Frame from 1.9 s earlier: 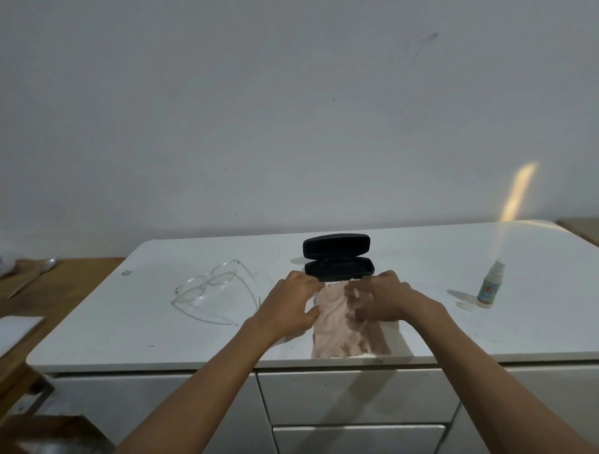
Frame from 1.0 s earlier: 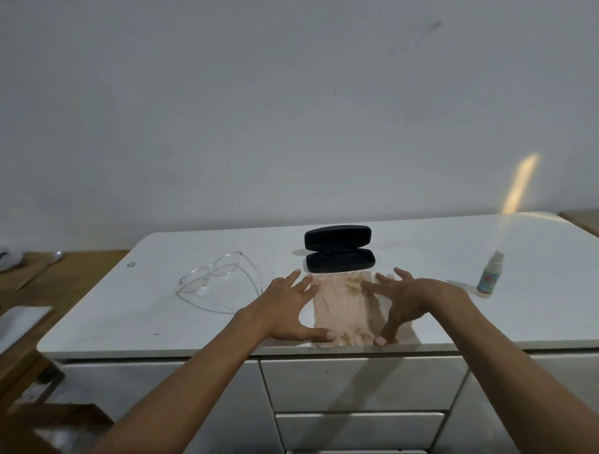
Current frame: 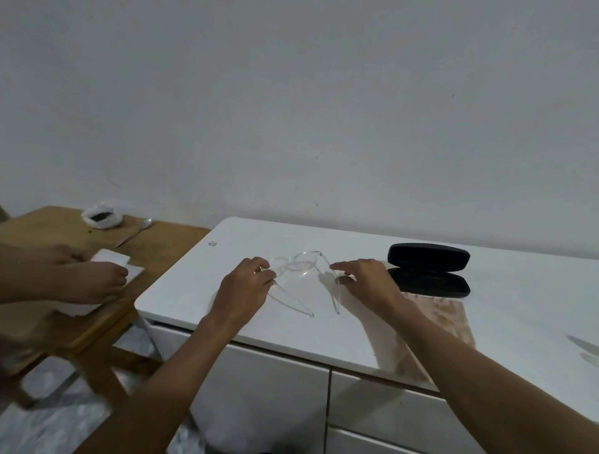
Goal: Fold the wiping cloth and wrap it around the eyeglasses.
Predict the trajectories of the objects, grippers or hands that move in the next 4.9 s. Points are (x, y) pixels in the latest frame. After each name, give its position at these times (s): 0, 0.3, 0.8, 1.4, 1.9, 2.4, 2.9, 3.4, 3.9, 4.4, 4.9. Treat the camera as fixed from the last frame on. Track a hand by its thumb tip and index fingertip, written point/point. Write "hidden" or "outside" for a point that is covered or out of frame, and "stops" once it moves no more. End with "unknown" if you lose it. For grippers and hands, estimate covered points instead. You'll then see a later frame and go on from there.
beige wiping cloth: (438, 326) (438, 326) (438, 326) (438, 326) (438, 326) (438, 343) (432, 323) (432, 321) (433, 322) (426, 321) (431, 320)
clear-framed eyeglasses: (298, 264) (301, 263) (398, 285) (430, 318) (427, 311) stops
left hand: (268, 286)/(270, 282) (272, 266)/(274, 258) (368, 272)/(368, 265) (402, 309)/(401, 299) (411, 365)/(402, 344) (413, 371)/(415, 365) (408, 312)/(407, 318) (408, 302)/(391, 306) (379, 302)/(389, 291) (402, 301)/(401, 296) (398, 303)/(404, 299)
right hand: (340, 278)/(331, 265) (337, 258)/(333, 258) (452, 262)/(450, 259) (494, 312)/(488, 308) (492, 360)/(499, 351) (488, 385)/(480, 375) (473, 321)/(470, 324) (471, 311)/(471, 303) (502, 314)/(495, 315) (454, 311)/(455, 309) (480, 309)/(466, 305)

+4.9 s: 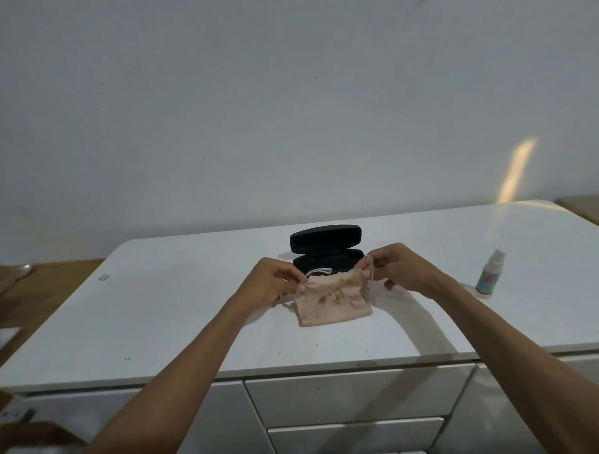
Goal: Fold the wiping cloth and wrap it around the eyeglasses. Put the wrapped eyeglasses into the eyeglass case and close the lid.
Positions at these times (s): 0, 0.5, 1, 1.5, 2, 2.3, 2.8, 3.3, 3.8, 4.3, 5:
beige wiping cloth: (333, 299) (336, 309) (337, 309) (333, 311) (332, 311) (335, 312) (337, 310) (331, 290) (325, 254) (324, 261) (325, 261)
clear-framed eyeglasses: (333, 289) (333, 289) (336, 293) (331, 300) (335, 302) (337, 302) (340, 302) (334, 281) (329, 251) (326, 257) (327, 257)
left hand: (301, 291)/(305, 286) (287, 305)/(306, 299) (304, 300)/(313, 286) (295, 294)/(304, 284) (324, 326)/(319, 293) (321, 322)/(319, 289) (320, 320)/(320, 286) (314, 295)/(316, 265) (312, 262)/(312, 236) (306, 260)/(310, 245) (301, 264)/(302, 254)
right hand: (373, 277)/(361, 276) (385, 295)/(367, 292) (375, 287)/(372, 284) (355, 291)/(344, 293) (350, 318)/(343, 286) (355, 322)/(343, 285) (354, 320)/(345, 286) (356, 295)/(345, 264) (351, 260)/(338, 238) (350, 259)/(336, 245) (353, 254)/(337, 246)

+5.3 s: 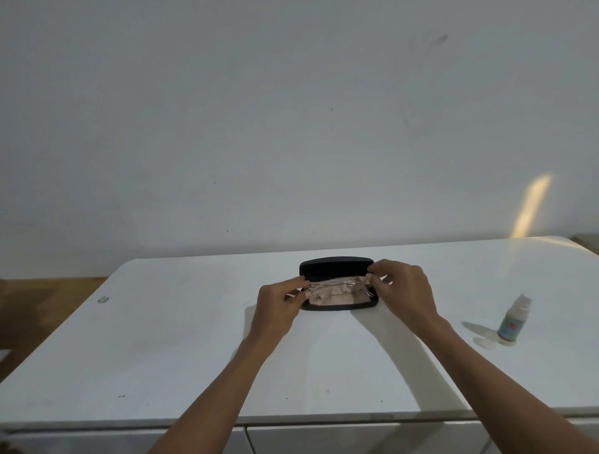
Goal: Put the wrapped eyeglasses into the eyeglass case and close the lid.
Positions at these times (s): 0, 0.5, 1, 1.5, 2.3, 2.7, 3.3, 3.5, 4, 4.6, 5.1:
black eyeglass case: (338, 282) (338, 283) (339, 296) (338, 296) (327, 250) stops
clear bottle cap: (489, 341) (489, 341) (489, 341) (489, 341) hidden hidden hidden hidden (491, 333) (533, 284) (525, 293)
left hand: (303, 295)/(305, 281) (310, 258)/(310, 265) (304, 294)/(306, 289) (316, 311)/(308, 283) (310, 262)/(304, 245) (312, 263)/(304, 244) (419, 298)/(409, 275) (477, 335)/(465, 304) (491, 345)/(501, 336) (532, 292)/(538, 277) (524, 302)/(533, 284)
right hand: (371, 275)/(367, 271) (365, 257)/(364, 261) (373, 294)/(374, 298) (361, 311)/(360, 287) (347, 258)/(345, 244) (353, 258)/(346, 241) (461, 245)/(458, 225) (509, 273)/(520, 253) (507, 318)/(514, 302) (508, 316)/(514, 298) (510, 317)/(511, 298)

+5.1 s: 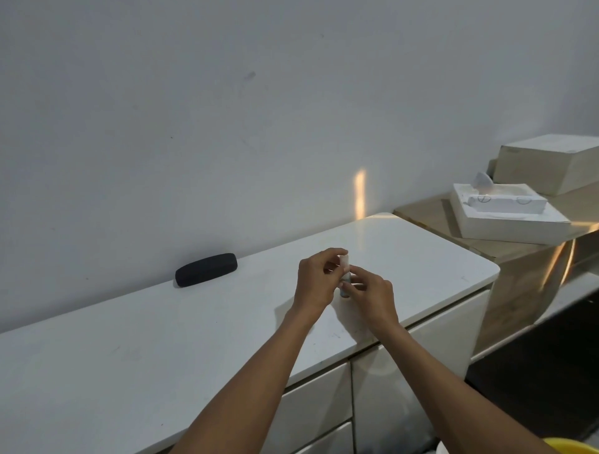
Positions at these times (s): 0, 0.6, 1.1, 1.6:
small spray bottle: (344, 277) (314, 262) (258, 249) (246, 243)
clear bottle cap: (343, 260) (314, 247) (256, 236) (244, 231)
left hand: (344, 267)/(346, 252) (262, 278)/(235, 269) (239, 292)/(208, 285) (240, 292)/(208, 282)
right hand: (340, 280)/(339, 266) (310, 271)/(311, 260) (253, 255)/(255, 247) (242, 251)/(247, 242)

